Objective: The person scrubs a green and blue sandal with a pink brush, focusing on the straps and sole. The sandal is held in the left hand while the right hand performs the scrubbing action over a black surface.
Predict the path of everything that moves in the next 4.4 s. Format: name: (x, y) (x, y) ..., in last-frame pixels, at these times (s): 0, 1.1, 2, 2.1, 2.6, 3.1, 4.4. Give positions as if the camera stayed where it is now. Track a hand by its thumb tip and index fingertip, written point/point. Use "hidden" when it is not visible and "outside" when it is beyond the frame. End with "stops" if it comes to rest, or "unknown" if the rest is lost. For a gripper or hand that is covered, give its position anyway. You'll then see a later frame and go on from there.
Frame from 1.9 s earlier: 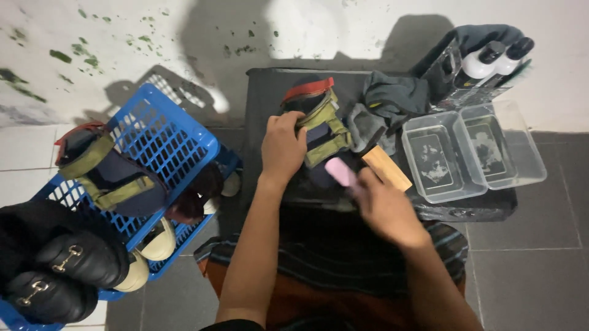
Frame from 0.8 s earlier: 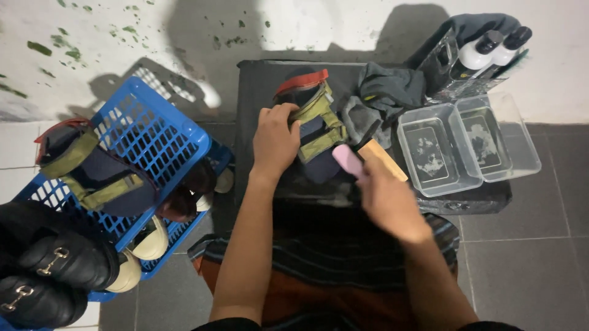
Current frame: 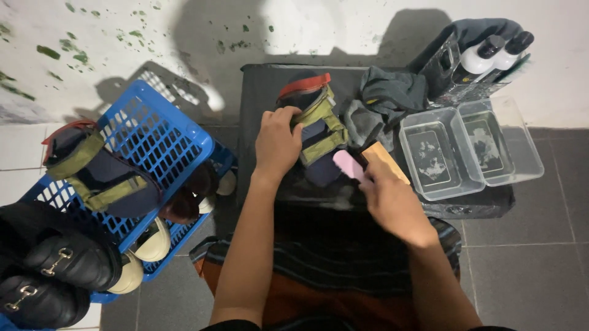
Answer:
pink scrub brush: (351, 168) (331, 167) (325, 158) (336, 160) (334, 165) (345, 160) (330, 167)
right hand: (365, 184)/(368, 177) (344, 183)/(348, 180) (332, 179)/(333, 171) (352, 173)/(347, 162) (347, 183)/(347, 171) (364, 178)/(365, 166) (341, 186)/(342, 179)

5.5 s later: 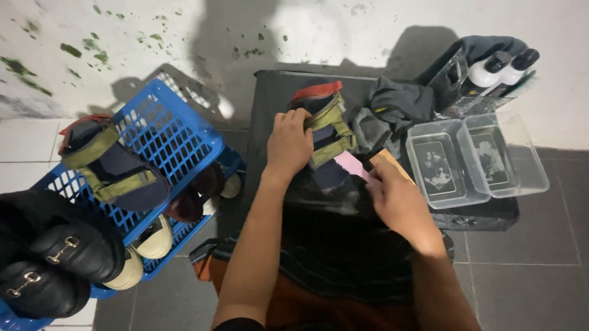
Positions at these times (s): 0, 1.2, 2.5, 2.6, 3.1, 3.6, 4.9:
pink scrub brush: (352, 165) (336, 170) (361, 173) (352, 182) (351, 193) stops
right hand: (370, 182)/(370, 177) (347, 186)/(347, 184) (376, 191)/(380, 188) (368, 209)/(370, 200) (363, 221)/(364, 204) (365, 218)/(363, 204) (362, 214)/(364, 208)

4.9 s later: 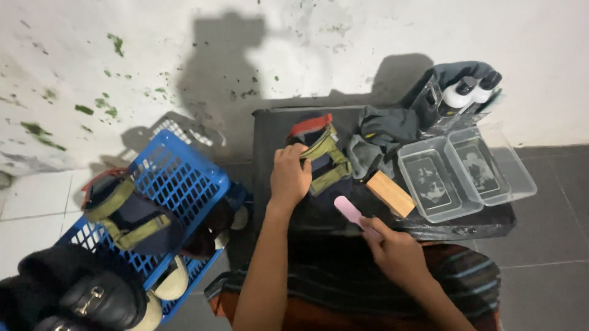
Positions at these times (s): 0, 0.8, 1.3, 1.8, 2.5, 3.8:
pink scrub brush: (351, 212) (343, 204) (336, 197) (336, 197) (336, 193) (329, 193)
left hand: (307, 162)/(306, 154) (312, 161)/(308, 146) (315, 154)/(310, 142) (309, 153)/(305, 148) (305, 154)/(301, 141) (317, 152)/(306, 135)
right hand: (365, 235)/(366, 229) (361, 227)/(360, 217) (357, 209)/(342, 190) (355, 209)/(339, 186) (362, 206)/(350, 199) (345, 206)/(340, 192)

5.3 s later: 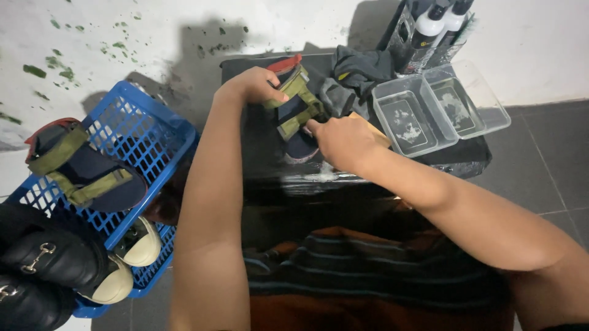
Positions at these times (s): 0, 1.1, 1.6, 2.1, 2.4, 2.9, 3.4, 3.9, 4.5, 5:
pink scrub brush: (309, 131) (315, 132) (307, 139) (315, 134) (317, 133) (312, 135) (300, 142) (311, 132) stops
right hand: (326, 135)/(314, 126) (331, 137)/(322, 127) (326, 145)/(317, 136) (336, 150)/(322, 131) (337, 139)/(323, 130) (325, 137)/(317, 134) (322, 162)/(308, 140) (330, 144)/(317, 132) (317, 136)/(334, 141) (325, 144)/(322, 143)

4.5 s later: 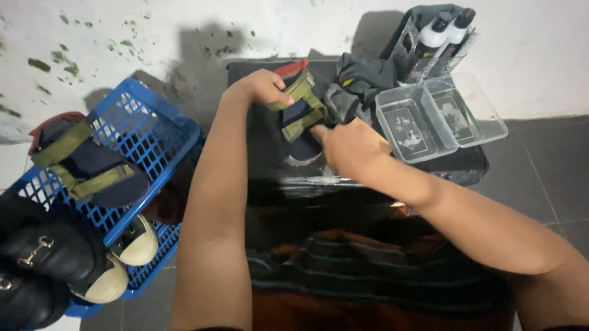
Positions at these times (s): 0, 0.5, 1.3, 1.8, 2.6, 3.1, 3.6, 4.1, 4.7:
pink scrub brush: (316, 133) (315, 138) (305, 144) (315, 135) (322, 132) (309, 145) (312, 141) (321, 131) (319, 133)
right hand: (321, 137)/(337, 143) (329, 145)/(325, 144) (325, 161)/(316, 147) (332, 147)/(329, 147) (341, 142)/(328, 128) (332, 160)/(319, 142) (335, 161)/(320, 141) (345, 141)/(328, 127) (340, 143)/(327, 133)

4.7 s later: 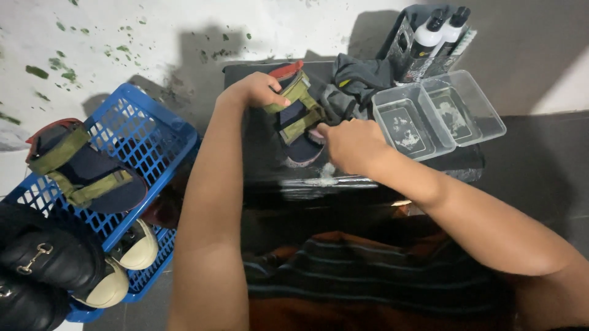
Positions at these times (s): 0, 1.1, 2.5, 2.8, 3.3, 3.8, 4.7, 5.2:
pink scrub brush: (317, 134) (308, 147) (312, 144) (307, 148) (318, 136) (313, 140) (318, 134) (310, 141)
right hand: (338, 144)/(324, 134) (328, 150)/(318, 141) (334, 157)/(327, 145) (331, 156)/(319, 144) (337, 142)/(324, 134) (334, 148)/(316, 134) (339, 140)/(325, 134) (332, 148)/(319, 140)

